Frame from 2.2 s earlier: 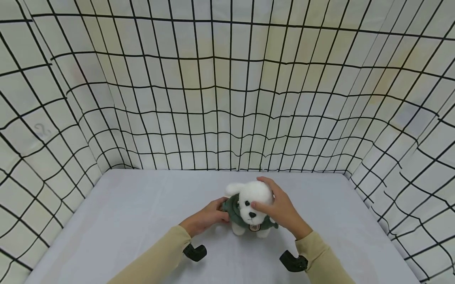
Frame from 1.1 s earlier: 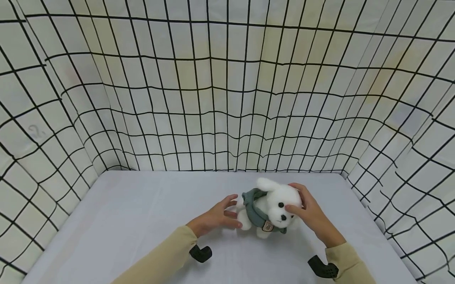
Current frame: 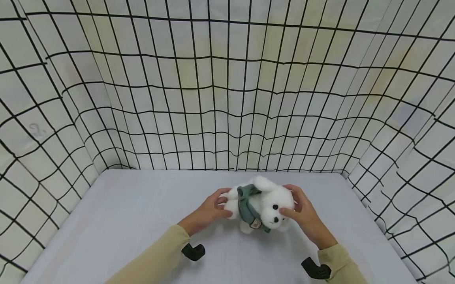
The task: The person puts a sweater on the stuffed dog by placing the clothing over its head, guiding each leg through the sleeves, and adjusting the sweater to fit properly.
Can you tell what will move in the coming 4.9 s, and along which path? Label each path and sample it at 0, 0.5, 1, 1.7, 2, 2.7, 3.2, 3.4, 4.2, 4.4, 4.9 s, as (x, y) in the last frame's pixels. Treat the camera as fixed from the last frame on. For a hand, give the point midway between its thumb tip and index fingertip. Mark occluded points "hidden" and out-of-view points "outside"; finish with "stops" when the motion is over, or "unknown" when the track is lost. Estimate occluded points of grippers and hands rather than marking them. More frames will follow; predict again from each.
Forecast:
white stuffed dog: (259, 205) (246, 207) (237, 212) (236, 212) (236, 212) (236, 212) stops
small green sweater: (249, 210) (238, 208) (232, 211) (233, 211) (233, 211) (233, 210) (233, 210) (232, 210) (230, 213) stops
left hand: (225, 200) (212, 194) (210, 191) (209, 192) (210, 192) (211, 196) (211, 196) (211, 197) (212, 197) (212, 197) (207, 196)
right hand: (271, 197) (259, 203) (250, 211) (251, 198) (249, 192) (238, 188) (234, 193) (232, 195) (226, 199) stops

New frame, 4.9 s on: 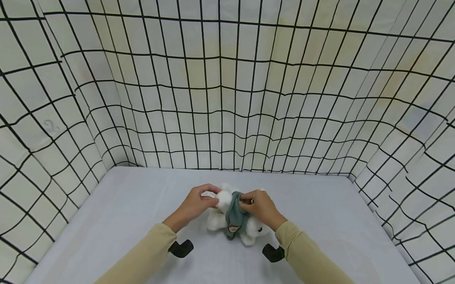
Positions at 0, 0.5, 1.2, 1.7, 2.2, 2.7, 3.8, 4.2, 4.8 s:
white stuffed dog: (238, 214) (238, 214) (237, 216) (236, 216) (236, 215) (236, 213) (238, 214) (243, 207) (248, 213)
small green sweater: (235, 214) (236, 214) (234, 213) (233, 214) (230, 212) (233, 212) (233, 212) (237, 204) (247, 209)
left hand: (213, 196) (217, 198) (228, 196) (222, 196) (210, 196) (211, 202) (210, 217) (213, 206) (219, 196)
right hand: (230, 201) (229, 204) (229, 200) (230, 200) (231, 192) (235, 202) (247, 218) (252, 206) (265, 194)

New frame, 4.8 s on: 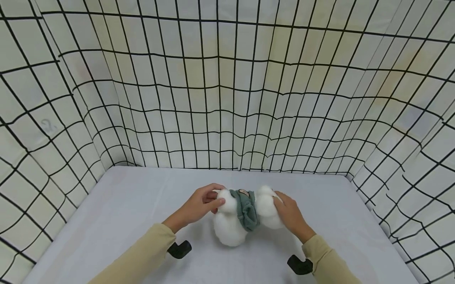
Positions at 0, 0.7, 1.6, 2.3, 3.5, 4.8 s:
left hand: (217, 196) (222, 199) (223, 199) (224, 200) (225, 206) (235, 208)
right hand: (263, 194) (263, 196) (247, 207) (239, 205) stops

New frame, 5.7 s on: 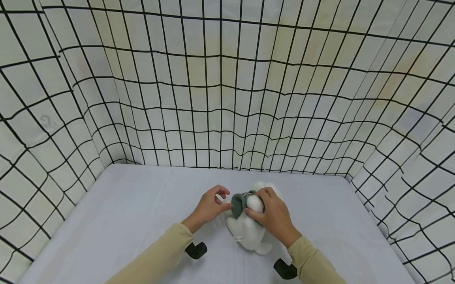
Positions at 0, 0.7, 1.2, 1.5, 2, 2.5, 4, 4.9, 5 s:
white stuffed dog: (250, 217) (250, 212) (245, 204) stops
small green sweater: (241, 204) (247, 201) (246, 193) (245, 192) (245, 192) (244, 197) stops
left hand: (223, 199) (221, 193) (227, 193) (228, 195) (231, 196) (222, 208) (226, 193) (223, 197) (223, 198)
right hand: (241, 203) (249, 200) (249, 195) (247, 196) (240, 200) (246, 211) (246, 197) (246, 202) (246, 203)

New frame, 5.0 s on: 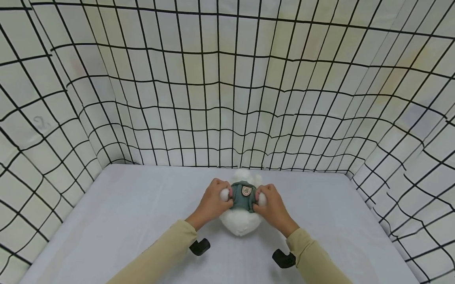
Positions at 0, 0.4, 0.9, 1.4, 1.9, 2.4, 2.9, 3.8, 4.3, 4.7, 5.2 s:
white stuffed dog: (242, 204) (243, 205) (248, 206) (256, 207) (262, 207) (251, 193) (241, 195) (241, 183) stops
small green sweater: (243, 196) (243, 197) (249, 198) (261, 204) (263, 199) (255, 188) (244, 191) (239, 184) (238, 184) (238, 186) (239, 189)
left hand: (222, 198) (219, 198) (220, 193) (233, 200) (239, 203) (230, 196) (226, 191) (224, 194) (224, 197) (221, 196) (222, 200)
right hand: (246, 202) (251, 201) (255, 204) (258, 190) (261, 197) (261, 189) (248, 190) (241, 187) (239, 189) (241, 195) (239, 200)

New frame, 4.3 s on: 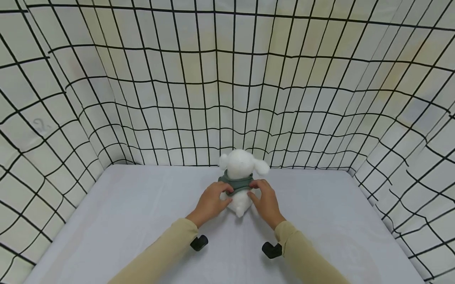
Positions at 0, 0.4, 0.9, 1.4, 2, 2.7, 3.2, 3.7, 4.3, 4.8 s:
white stuffed dog: (240, 181) (241, 182) (241, 183) (240, 186) (240, 183) (239, 180) (242, 182) (250, 182) (255, 187) (255, 190)
small green sweater: (238, 183) (239, 184) (239, 187) (238, 193) (238, 192) (238, 190) (240, 191) (247, 191) (253, 195) (252, 194)
left hand: (224, 196) (221, 195) (223, 199) (216, 206) (216, 207) (217, 189) (219, 190) (228, 194) (221, 182) (223, 183)
right hand: (239, 188) (241, 194) (239, 198) (242, 207) (241, 209) (236, 187) (235, 188) (244, 187) (250, 189) (250, 194)

